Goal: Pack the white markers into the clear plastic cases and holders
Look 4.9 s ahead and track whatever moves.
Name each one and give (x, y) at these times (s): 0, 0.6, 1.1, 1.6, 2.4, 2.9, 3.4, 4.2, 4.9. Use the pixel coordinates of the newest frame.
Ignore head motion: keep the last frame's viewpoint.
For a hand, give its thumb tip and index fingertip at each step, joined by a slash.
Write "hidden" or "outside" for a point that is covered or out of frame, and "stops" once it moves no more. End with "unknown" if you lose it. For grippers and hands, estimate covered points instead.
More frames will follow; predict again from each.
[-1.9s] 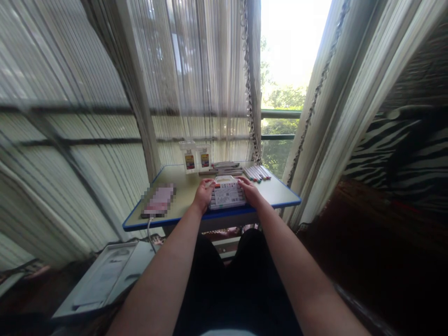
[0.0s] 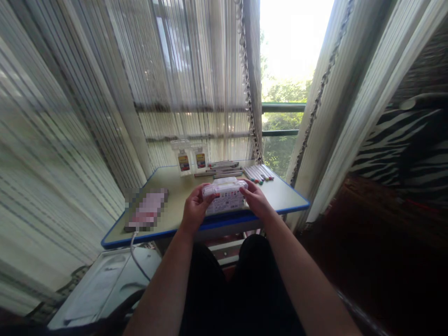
flat plastic marker case with printed label: (225, 195) (225, 195) (227, 195) (226, 194) (224, 200) (223, 200) (222, 193) (216, 190) (221, 192)
left hand: (216, 194)/(211, 185) (215, 196)/(209, 190) (215, 198)/(213, 191) (222, 200)/(210, 187) (224, 208)/(223, 195) (223, 208)/(221, 195) (219, 200)/(213, 191) (210, 199)/(196, 176) (219, 196)/(220, 188)
right hand: (241, 188)/(238, 181) (240, 188)/(238, 181) (242, 187)/(239, 181) (243, 188)/(241, 181) (225, 204)/(223, 192) (224, 206)/(225, 196) (245, 181)/(240, 173) (226, 196)/(224, 185) (230, 198)/(226, 189)

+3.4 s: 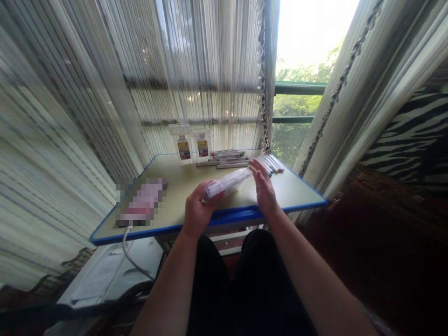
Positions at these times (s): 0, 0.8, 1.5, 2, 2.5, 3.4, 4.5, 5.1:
flat plastic marker case with printed label: (227, 185) (219, 182) (225, 184) (225, 182) (225, 183) (222, 185) (220, 183) (237, 178)
left hand: (223, 193)/(216, 183) (213, 191)/(196, 165) (222, 188)/(224, 179) (222, 188)/(225, 179) (222, 188)/(225, 178) (220, 187)/(226, 181) (205, 178)/(202, 170) (223, 191)/(215, 174)
right hand: (254, 172)/(248, 163) (230, 188)/(228, 176) (234, 190)/(230, 180) (236, 192)/(230, 182) (230, 191)/(229, 180) (230, 196)/(227, 181) (229, 197)/(232, 169) (245, 179)/(246, 169)

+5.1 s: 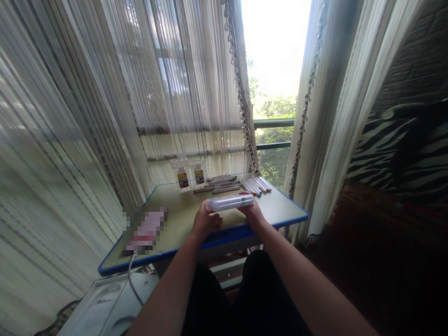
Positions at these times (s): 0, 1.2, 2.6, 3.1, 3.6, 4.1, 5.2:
flat plastic marker case with printed label: (230, 202) (229, 192) (226, 184) (219, 188) (209, 186) (209, 187) (238, 191)
bunch of white markers: (255, 186) (255, 184) (248, 202) (224, 212) (210, 210) (209, 210) (204, 201)
left hand: (219, 214)/(212, 199) (223, 187)/(214, 184) (219, 184)/(212, 178) (210, 187)/(203, 182) (199, 185)/(195, 179) (199, 186)/(192, 179) (235, 194)/(219, 178)
right hand: (236, 202)/(238, 193) (244, 188)/(256, 181) (245, 209)/(252, 198) (227, 226)/(225, 206) (216, 218)/(208, 200) (215, 216)/(205, 199) (251, 207)/(251, 181)

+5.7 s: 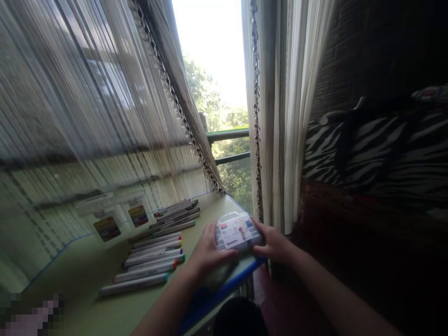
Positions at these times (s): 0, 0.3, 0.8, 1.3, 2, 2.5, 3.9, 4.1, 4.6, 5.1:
flat plastic marker case with printed label: (237, 232) (233, 227) (220, 205) (216, 204) (217, 203) (216, 204) (226, 225) (234, 231) (236, 234) (233, 238)
left hand: (234, 252)/(220, 221) (234, 241)/(221, 222) (221, 216)/(211, 213) (217, 215)/(208, 214) (217, 215)/(209, 213) (205, 209)/(200, 204) (212, 248)/(214, 228) (223, 255)/(224, 235) (227, 263)/(225, 241) (134, 233)/(135, 229)
right hand: (254, 249)/(247, 216) (243, 240)/(242, 220) (230, 213)/(225, 209) (227, 207)/(224, 207) (228, 207)/(223, 206) (230, 208)/(225, 199) (249, 231)/(239, 228) (259, 239)/(248, 234) (263, 241)/(251, 232) (171, 242)/(161, 233)

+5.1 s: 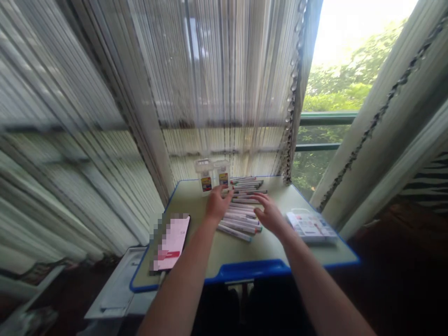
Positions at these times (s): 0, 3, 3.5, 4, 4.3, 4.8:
tall clear plastic holder with hinged lid: (205, 177) (233, 186) (243, 188) (244, 190) stops
left hand: (231, 190)/(229, 187) (238, 196)/(233, 182) (244, 201)/(234, 178) (249, 203)/(237, 179) (249, 203)/(236, 180) (251, 206)/(236, 182)
right hand: (257, 208)/(248, 198) (237, 197)/(244, 177) (247, 194)/(248, 180) (253, 193)/(255, 180) (254, 193)/(255, 179) (249, 194)/(250, 181)

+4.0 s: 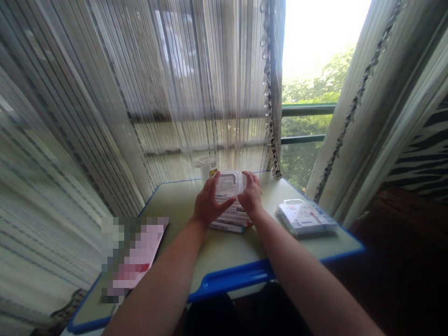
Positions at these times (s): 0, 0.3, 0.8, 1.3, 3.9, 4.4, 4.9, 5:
tall clear plastic holder with hinged lid: (229, 185) (229, 184) (227, 187) (223, 188) (187, 182) (194, 188) (196, 190) (197, 191)
white marker with teal cap: (227, 228) (227, 228) (227, 228) (227, 228) (210, 231) (223, 201) (219, 190) (211, 194)
left hand: (234, 198)/(219, 172) (234, 197)/(219, 173) (236, 200)/(218, 174) (193, 173)/(209, 174) (196, 192)/(175, 178) (197, 199)/(181, 185) (200, 201)/(186, 186) (201, 202)/(186, 186)
right hand: (240, 188)/(241, 174) (241, 188)/(241, 173) (235, 189)/(236, 175) (236, 193)/(233, 176) (212, 233)/(216, 227) (232, 192)/(230, 193) (228, 186)/(227, 184) (217, 195)/(217, 191)

